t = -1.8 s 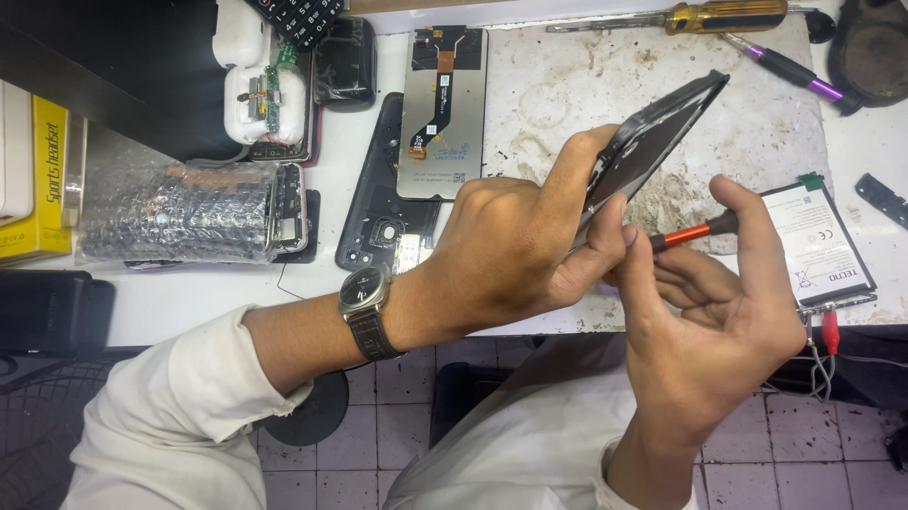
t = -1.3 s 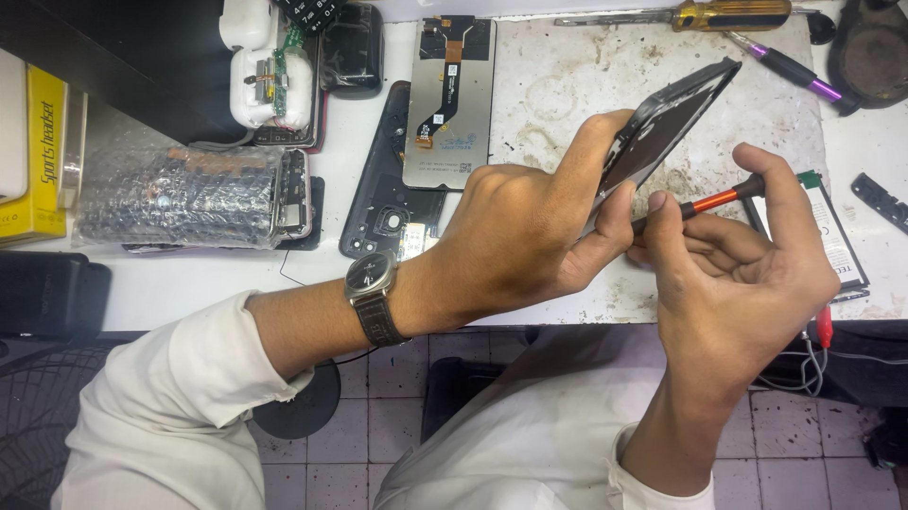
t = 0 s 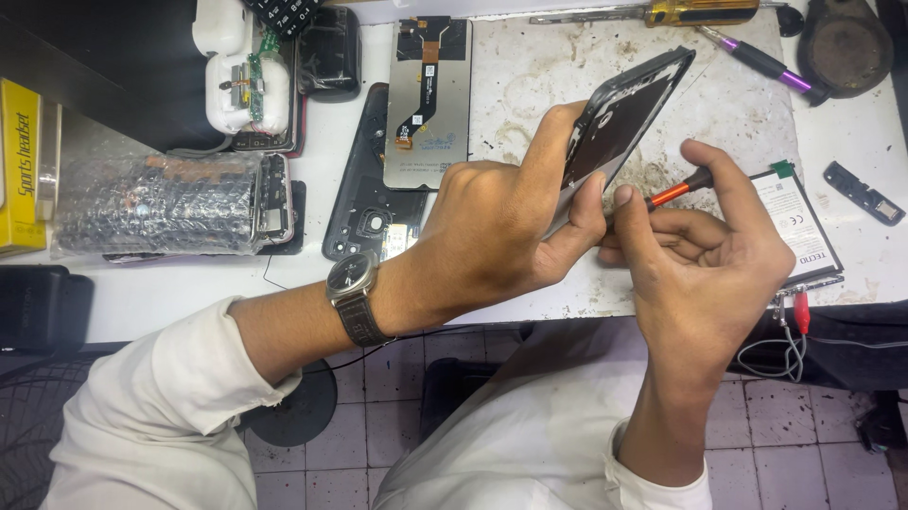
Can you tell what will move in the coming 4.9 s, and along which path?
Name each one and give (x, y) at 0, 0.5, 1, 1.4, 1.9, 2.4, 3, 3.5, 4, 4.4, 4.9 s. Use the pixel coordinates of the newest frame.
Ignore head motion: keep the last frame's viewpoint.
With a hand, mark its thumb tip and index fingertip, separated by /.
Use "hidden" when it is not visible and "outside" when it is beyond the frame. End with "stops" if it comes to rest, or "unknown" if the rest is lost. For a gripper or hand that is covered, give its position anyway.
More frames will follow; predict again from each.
black and gray smartphone frame: (617, 130) (603, 129) (607, 131) (608, 134) (612, 132) (607, 133) (604, 131) (621, 142) (598, 176) (523, 175) (477, 158)
red and black precision screwdriver: (645, 204) (645, 203) (630, 208) (646, 203) (643, 206) (623, 208) (623, 217) (626, 311) (664, 263) (623, 285) (564, 249)
left hand: (599, 187)/(582, 110) (594, 188)/(570, 109) (593, 188)/(569, 108) (591, 191)/(571, 112) (596, 190)/(574, 105) (596, 193)/(574, 108) (595, 189)/(570, 101) (595, 200)/(594, 124) (597, 211)/(571, 114) (572, 208)/(563, 114) (502, 160)/(488, 73)
right hand: (625, 191)/(679, 144) (623, 187)/(674, 142) (608, 197)/(660, 150) (623, 192)/(686, 140) (621, 197)/(677, 155) (609, 199)/(655, 150) (603, 210)/(658, 151) (596, 272)/(633, 245) (611, 247)/(614, 238) (578, 261)/(567, 245) (518, 230)/(513, 227)

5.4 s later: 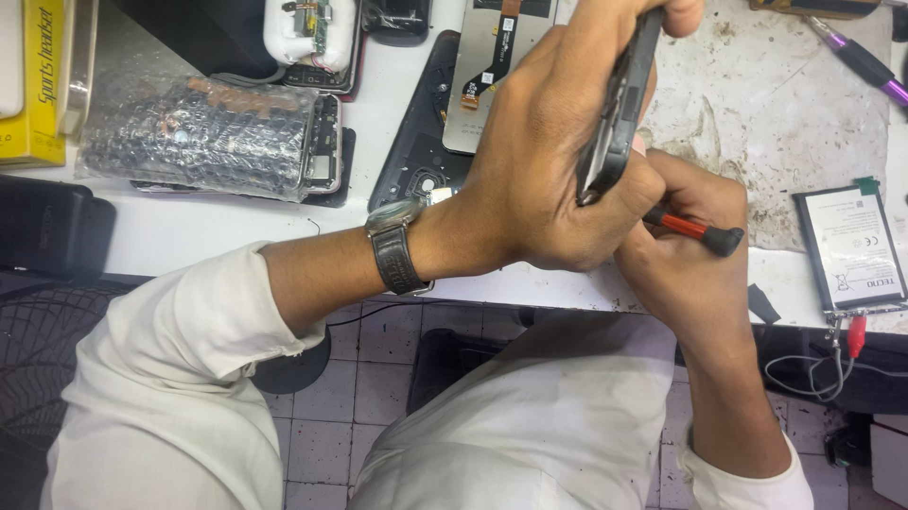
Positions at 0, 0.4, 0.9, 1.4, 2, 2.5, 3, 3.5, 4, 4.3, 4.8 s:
black and gray smartphone frame: (624, 106) (626, 109) (640, 106) (657, 92) (663, 92) (668, 89) (658, 80) (649, 91) (649, 82) (642, 82) (644, 76)
red and black precision screwdriver: (654, 215) (676, 218) (701, 215) (690, 208) (702, 204) (695, 203) (690, 191) (691, 206) (681, 205) (679, 204) (684, 197)
left hand: (665, 159)/outside (641, 137)/outside (668, 138)/(696, 13) (686, 132)/(734, 12) (683, 131)/(735, 18) (706, 104)/outside (713, 131)/(733, 14) (688, 111)/outside (687, 113)/(699, 0) (713, 115)/(712, 3) (686, 110)/outside
right hand: (608, 171)/(602, 196) (610, 183)/(597, 213) (639, 160)/(611, 198) (628, 168)/(608, 214) (643, 158)/(616, 214) (648, 150)/(622, 207) (647, 138)/(619, 189) (633, 155)/(610, 213) (621, 159)/(603, 217) (612, 157)/(594, 215) (627, 150)/(610, 205)

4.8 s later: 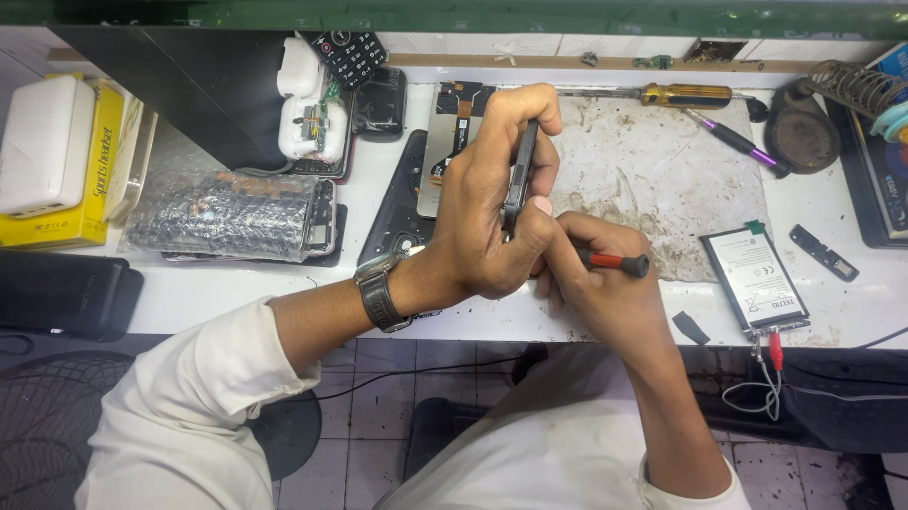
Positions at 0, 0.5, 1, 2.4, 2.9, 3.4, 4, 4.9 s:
black and gray smartphone frame: (519, 178) (517, 183) (514, 181) (498, 180) (499, 181) (500, 182) (491, 188) (492, 189)
red and black precision screwdriver: (586, 258) (587, 259) (580, 261) (573, 273) (575, 272) (573, 270) (557, 281) (543, 295)
left hand: (544, 198)/(543, 130) (549, 200)/(547, 133) (535, 200)/(534, 127) (487, 205)/(538, 144) (487, 204)/(538, 143) (484, 208)/(534, 146) stops
right hand: (539, 226)/(535, 267) (536, 221)/(526, 262) (533, 228)/(528, 267) (526, 259)/(523, 259) (529, 254)/(523, 254) (526, 254)/(518, 253) (515, 274)/(506, 271) (501, 294)/(491, 286)

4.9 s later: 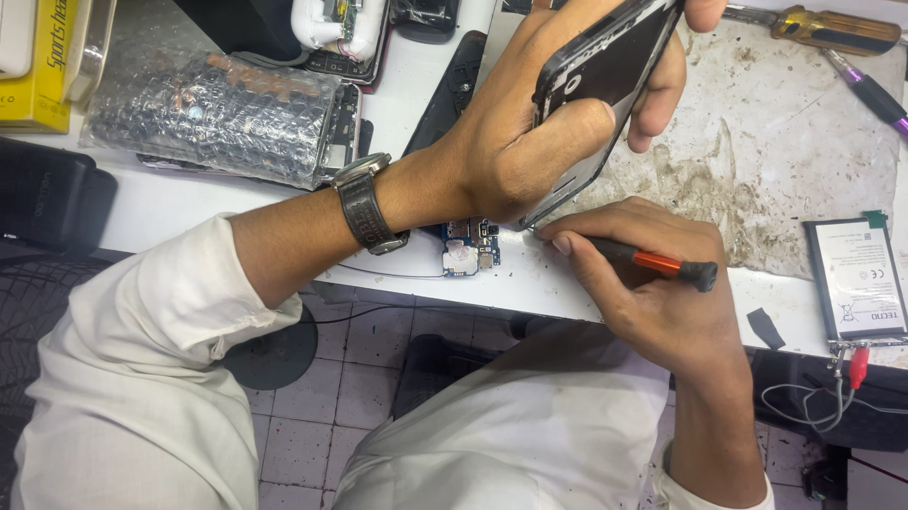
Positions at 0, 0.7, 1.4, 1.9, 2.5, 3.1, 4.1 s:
black and gray smartphone frame: (596, 96) (610, 106) (629, 105) (655, 117) (673, 117) (634, 123) (738, 145)
red and black precision screwdriver: (621, 252) (637, 253) (660, 254) (644, 256) (641, 264) (610, 284) outside
left hand: (575, 126)/(677, 35) (590, 122)/(678, 60) (632, 117)/(664, 120) (652, 125)/(754, 64) (674, 71)/(740, 52) outside/(716, 72) outside/(804, 60)
right hand: (565, 243)/(553, 231) (582, 227)/(572, 224) (594, 244)/(580, 218) (586, 239)/(576, 213) (585, 259)/(574, 220) (561, 248)/(570, 218) (886, 213)/(894, 261)

